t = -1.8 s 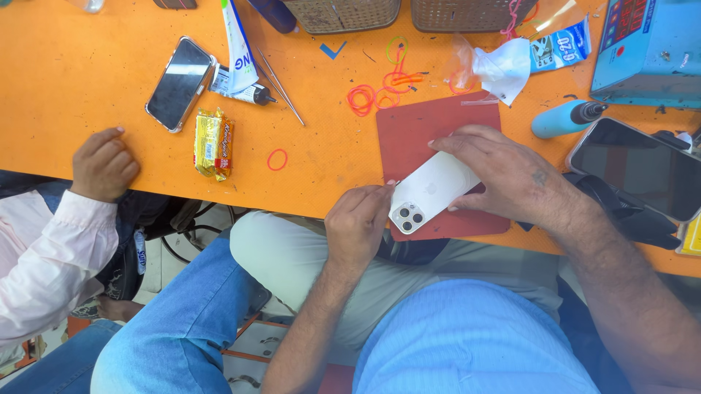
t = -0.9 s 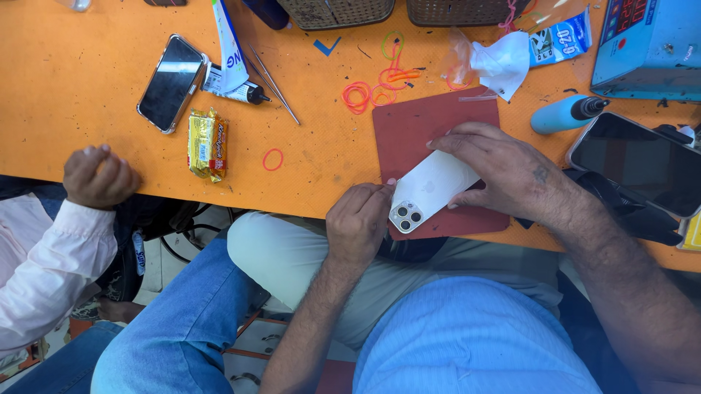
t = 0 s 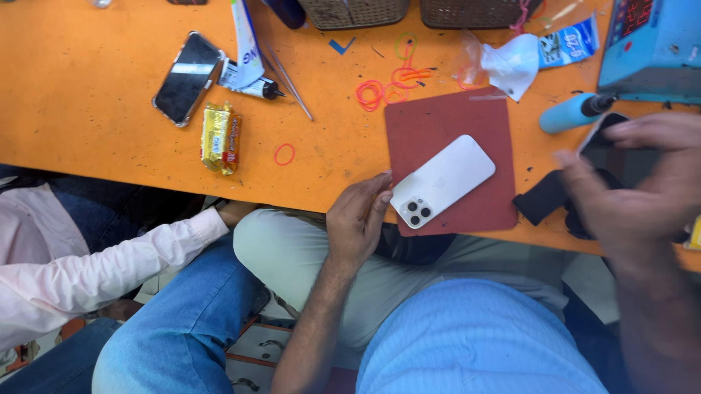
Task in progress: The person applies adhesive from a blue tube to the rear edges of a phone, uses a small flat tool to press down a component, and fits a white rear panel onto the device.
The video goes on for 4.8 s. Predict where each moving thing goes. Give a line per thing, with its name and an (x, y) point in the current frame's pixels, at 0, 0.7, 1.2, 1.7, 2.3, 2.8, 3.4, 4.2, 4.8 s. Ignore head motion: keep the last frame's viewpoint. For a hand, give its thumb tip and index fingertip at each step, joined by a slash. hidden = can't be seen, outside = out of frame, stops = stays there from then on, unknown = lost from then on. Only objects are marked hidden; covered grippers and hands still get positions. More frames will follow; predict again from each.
light blue squeeze bottle with black nozzle: (574, 113) (574, 113) (574, 113) (574, 113) (578, 114) (487, 179) (448, 182) (436, 192) (443, 185)
left hand: (389, 191)/(386, 174) (173, 247)/(175, 227) outside/(123, 342) (197, 323)/(223, 288) (209, 287)/(233, 264) (231, 273)/(253, 253) (241, 270)/(258, 254) (253, 261)/(264, 250) (259, 258)/(266, 248)
right hand: (544, 164)/(601, 132) (585, 144)/(597, 136) (587, 131)/(587, 132) (594, 118)/(587, 125) (561, 127)/(591, 106) (492, 194)/(486, 162) (456, 190)/(436, 173) (446, 199)/(425, 182) (453, 196)/(434, 178)

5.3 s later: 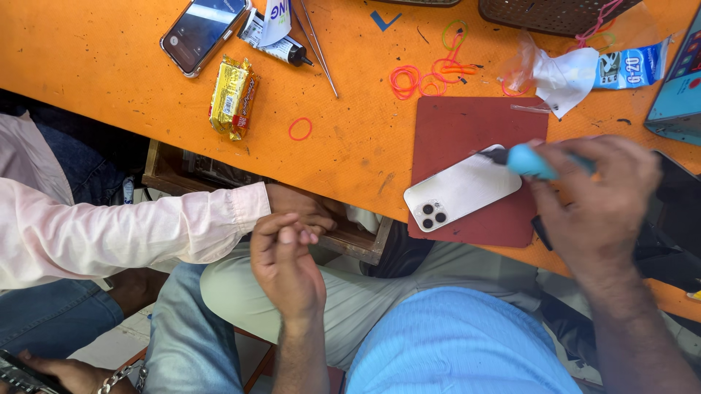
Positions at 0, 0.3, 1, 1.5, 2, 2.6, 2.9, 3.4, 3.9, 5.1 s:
white smartphone: (462, 188) (462, 188) (462, 188) (460, 191) (459, 193) (457, 193) (457, 194) (457, 201) stops
light blue squeeze bottle with black nozzle: (535, 162) (608, 126) (602, 135) stops
small flat metal blade: hidden hidden hidden hidden (421, 173) (424, 179) (422, 174) (428, 185) (429, 194) (402, 166)
left hand: (286, 229)/(290, 221) (405, 197)/(400, 179) (416, 187)/(417, 179) (416, 189)/(413, 183) (416, 178)/(411, 174) (417, 191)/(415, 187) (414, 180)/(410, 175) (417, 197)/(416, 189) (420, 204)/(422, 195) (402, 177)/(404, 172)
right hand: (535, 176)/(539, 148) (585, 135)/(632, 111) (484, 225)/(490, 153) (467, 222)/(454, 159) (466, 221)/(456, 161) (467, 222)/(445, 162) (466, 223)/(448, 161) (469, 228)/(450, 171) (468, 229)/(458, 182) (469, 227)/(463, 172)

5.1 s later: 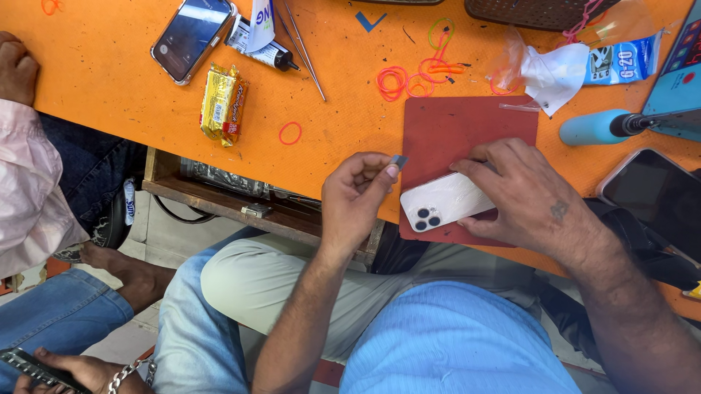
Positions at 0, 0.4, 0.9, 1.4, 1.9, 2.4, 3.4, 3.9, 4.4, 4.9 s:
white smartphone: (455, 198) (458, 195) (459, 200) (463, 201) (468, 202) stops
light blue squeeze bottle with black nozzle: (602, 128) (602, 128) (602, 128) (602, 128) (602, 128) (602, 128) (481, 167) (480, 171) (468, 184) (463, 187)
small flat metal blade: (399, 162) (402, 173) (409, 176) hidden hidden hidden hidden hidden hidden hidden
left hand: (399, 173)/(401, 168) (400, 184)/(391, 166) (407, 188)/(403, 175) (415, 188)/(410, 186) (418, 188)/(413, 167) (382, 183)/(384, 167) stops
right hand: (468, 223)/(460, 167) (455, 224)/(482, 171) (453, 230)/(481, 176) (455, 230)/(473, 172) (472, 232)/(500, 179) (582, 149)/(677, 109) (487, 186)/(474, 153) (487, 189)/(474, 156) (479, 201)/(461, 171) (478, 199)/(454, 176)

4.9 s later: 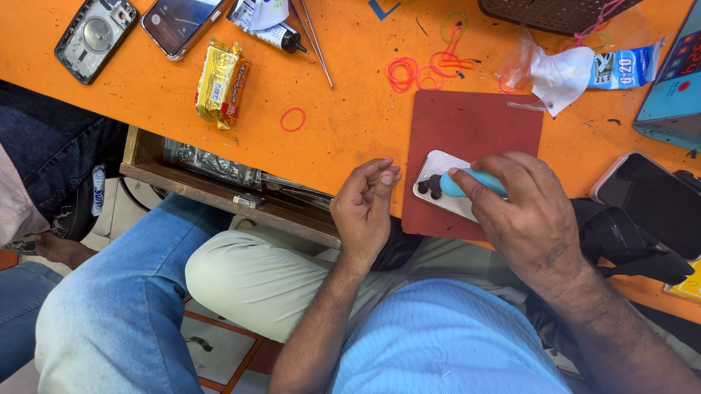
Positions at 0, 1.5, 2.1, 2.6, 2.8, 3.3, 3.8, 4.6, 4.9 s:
white smartphone: (468, 196) (460, 194) (459, 196) (458, 194) (455, 193) (456, 193) (453, 192) (456, 200) (462, 203)
light blue squeeze bottle with black nozzle: (467, 184) (597, 142) stops
small flat metal blade: hidden (415, 163) (416, 164) (420, 165) (412, 165) (417, 166) (414, 163) (420, 179) (426, 185)
left hand: (387, 174)/(386, 163) (410, 172)/(406, 169) (413, 172)/(411, 170) (419, 178)/(415, 176) (410, 171)/(405, 171) (417, 180)/(410, 181) (409, 169)/(408, 167) (414, 187)/(410, 183) (422, 194)/(419, 191)
right hand: (479, 197)/(459, 173) (444, 226)/(472, 162) (435, 220)/(458, 158) (436, 213)/(447, 154) (431, 214)/(447, 152) (431, 214)/(446, 154) (423, 215)/(441, 152) (430, 208)/(449, 161) (433, 213)/(459, 169)

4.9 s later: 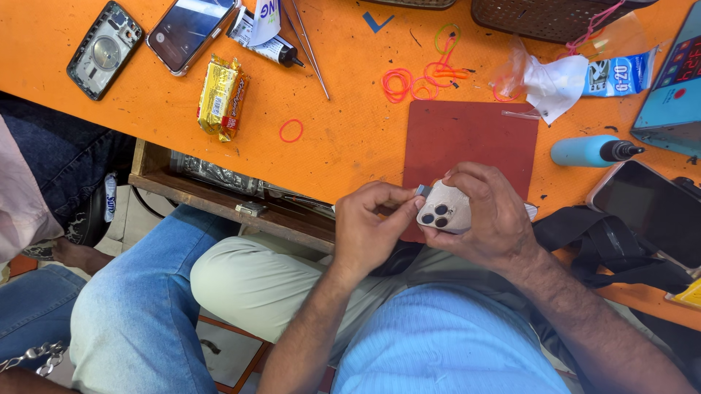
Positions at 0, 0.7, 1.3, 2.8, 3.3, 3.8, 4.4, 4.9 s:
white smartphone: (458, 210) (461, 210) (476, 179) (450, 194) stops
small flat metal blade: (423, 192) (425, 191) (407, 180) hidden hidden hidden (427, 165) (428, 162)
left hand: (419, 201)/(416, 197) (419, 200)/(413, 196) (405, 183)/(405, 182) (423, 182)/(421, 175) (428, 178)/(425, 178) (430, 183)/(431, 169) (425, 177)/(417, 171) (425, 181)/(423, 169)
right hand: (429, 220)/(452, 177) (430, 221)/(458, 179) (440, 164)/(464, 130) (430, 254)/(474, 181) (431, 247)/(472, 180) (432, 245)/(474, 184) (429, 246)/(471, 186) (430, 246)/(472, 189)

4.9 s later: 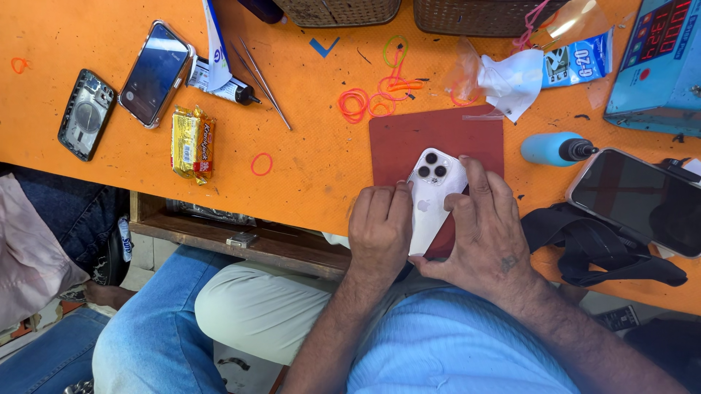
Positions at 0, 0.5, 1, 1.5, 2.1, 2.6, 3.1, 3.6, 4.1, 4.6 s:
left hand: (405, 194)/(401, 183) (403, 179)/(395, 183) (413, 184)/(408, 175) (406, 187)/(405, 167) (407, 182)/(404, 172) (414, 182)/(416, 164) (404, 178)/(404, 160) (419, 179)/(420, 167) (425, 174)/(423, 163) (391, 174)/(391, 163)
right hand: (420, 257)/(453, 198) (421, 256)/(455, 196) (421, 253)/(457, 201) (419, 254)/(453, 199) (421, 257)/(455, 203) (422, 259)/(456, 206) (424, 256)/(456, 204) (430, 252)/(461, 202) (430, 262)/(463, 212) (528, 184)/(598, 139)

